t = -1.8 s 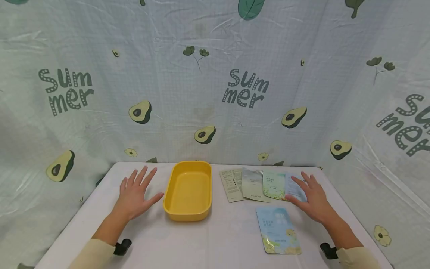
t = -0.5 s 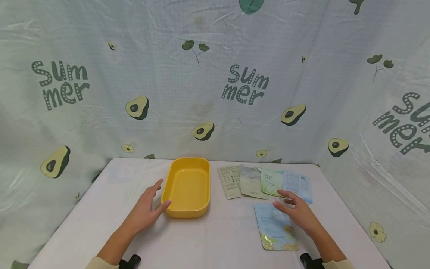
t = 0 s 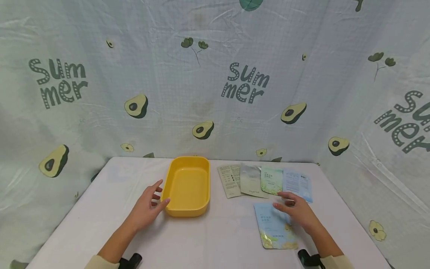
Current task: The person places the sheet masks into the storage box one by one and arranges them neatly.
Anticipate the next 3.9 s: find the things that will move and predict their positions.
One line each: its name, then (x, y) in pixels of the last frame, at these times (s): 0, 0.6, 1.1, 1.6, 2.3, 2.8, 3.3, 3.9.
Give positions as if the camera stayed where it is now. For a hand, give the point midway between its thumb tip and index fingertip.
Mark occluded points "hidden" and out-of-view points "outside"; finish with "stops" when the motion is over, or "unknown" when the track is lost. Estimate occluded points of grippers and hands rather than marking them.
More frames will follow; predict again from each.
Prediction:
right hand: (272, 200) (272, 205) (272, 208) stops

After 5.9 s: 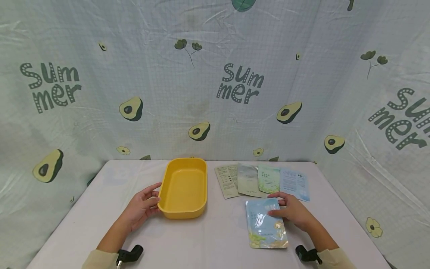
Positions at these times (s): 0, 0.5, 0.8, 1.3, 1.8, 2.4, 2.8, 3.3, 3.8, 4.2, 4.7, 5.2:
light blue sheet mask packet with yellow floral print: (266, 223) (263, 222) (261, 222) (258, 221) (255, 220) (251, 219) (248, 217) (244, 216) (237, 215) (232, 212) (227, 209) (221, 204)
right hand: (264, 206) (261, 204) (260, 204) (257, 203) (254, 201) (251, 200) (248, 199) (244, 198) (238, 196) (233, 194) (228, 191) (224, 185)

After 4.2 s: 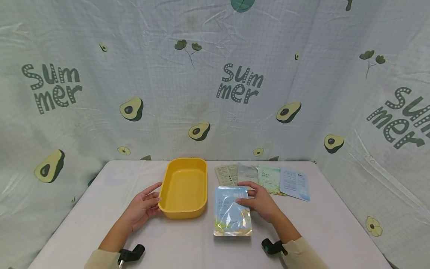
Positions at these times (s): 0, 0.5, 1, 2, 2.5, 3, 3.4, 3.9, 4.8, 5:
light blue sheet mask packet with yellow floral print: (232, 211) (227, 208) (221, 203) (205, 193) (198, 189) (192, 185) (188, 183) (183, 183) (185, 188) (184, 190)
right hand: (234, 193) (229, 190) (224, 184) (209, 176) (202, 173) (198, 169) (195, 168) (188, 168) (187, 174) (188, 175)

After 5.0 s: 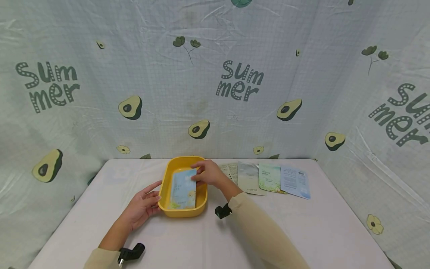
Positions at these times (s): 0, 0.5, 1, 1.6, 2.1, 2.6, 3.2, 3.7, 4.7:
right hand: (188, 174) (191, 175) (193, 175) (194, 175) (196, 177) (202, 178) (219, 180) (239, 180) (275, 178)

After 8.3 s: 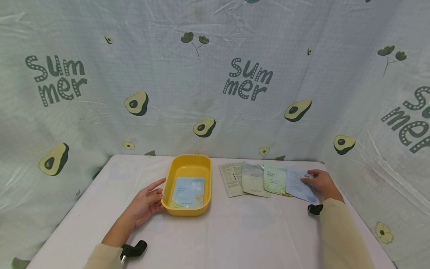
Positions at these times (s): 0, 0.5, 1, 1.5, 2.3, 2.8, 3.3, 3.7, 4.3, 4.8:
pale blue sheet mask packet with barcode: (301, 185) (301, 185) (300, 185) (298, 186) (297, 186) (296, 186) (295, 187) (293, 188) (287, 190) (279, 192)
right hand: (303, 178) (303, 178) (303, 179) (303, 179) (303, 178) (302, 178) (302, 178) (299, 178) (291, 178) (282, 179)

